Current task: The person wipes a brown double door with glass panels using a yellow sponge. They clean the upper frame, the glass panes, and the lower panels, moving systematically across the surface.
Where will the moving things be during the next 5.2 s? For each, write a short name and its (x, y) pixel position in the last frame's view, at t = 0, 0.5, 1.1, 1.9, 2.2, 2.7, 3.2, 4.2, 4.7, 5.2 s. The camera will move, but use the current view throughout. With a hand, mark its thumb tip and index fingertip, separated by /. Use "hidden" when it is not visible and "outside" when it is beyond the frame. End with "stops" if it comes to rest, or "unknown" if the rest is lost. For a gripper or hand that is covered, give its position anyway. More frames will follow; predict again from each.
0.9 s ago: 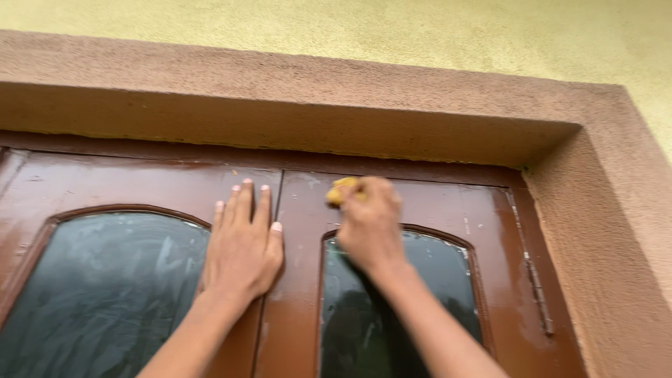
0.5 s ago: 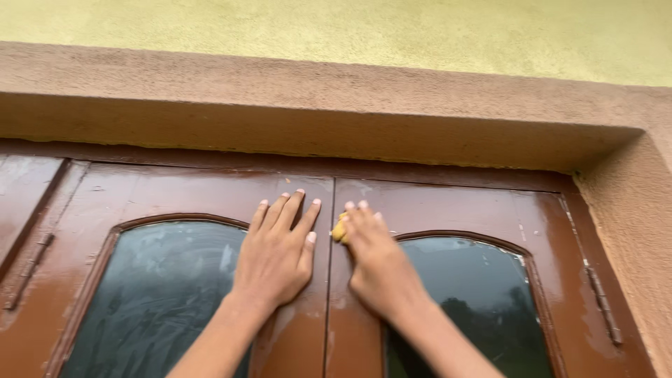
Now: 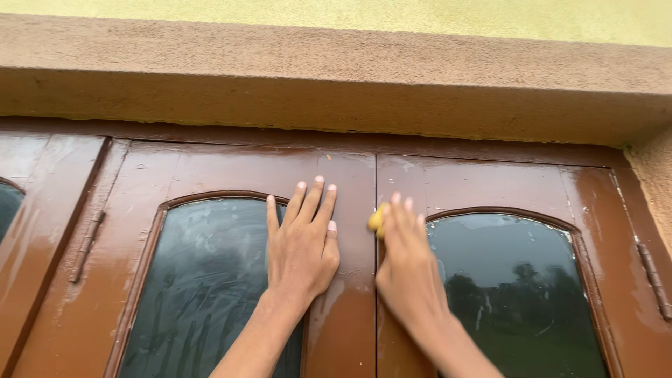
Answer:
yellow sponge: (378, 222) (330, 245) (302, 274) (360, 324) (376, 345) outside outside outside outside outside
left hand: (327, 228)/(328, 189) (268, 249)/(263, 209) (254, 255)/(255, 221) (304, 320)/(295, 278) (311, 338)/(297, 296) outside/(300, 329) outside/(300, 372) outside outside outside
right hand: (398, 249)/(389, 206) (358, 267)/(331, 230) (339, 292)/(300, 259) (393, 370)/(370, 318) outside/(389, 330) outside outside outside outside outside

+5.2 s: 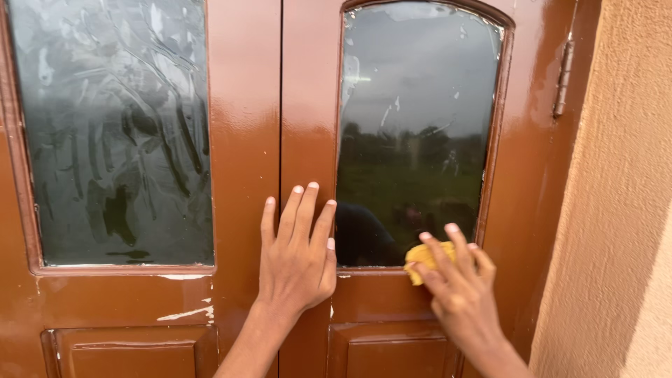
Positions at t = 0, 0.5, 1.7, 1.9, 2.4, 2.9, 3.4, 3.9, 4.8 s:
yellow sponge: (426, 260) (471, 233) (443, 326) (397, 333) outside outside outside outside (444, 376)
left hand: (328, 242)/(326, 201) (322, 235)/(321, 194) (306, 338)/(319, 292) (304, 367)/(317, 303) outside/(315, 342) outside outside outside outside
right hand: (440, 277)/(415, 262) (491, 245)/(475, 224) (440, 340)/(451, 321) (390, 346)/(401, 326) outside outside outside outside outside

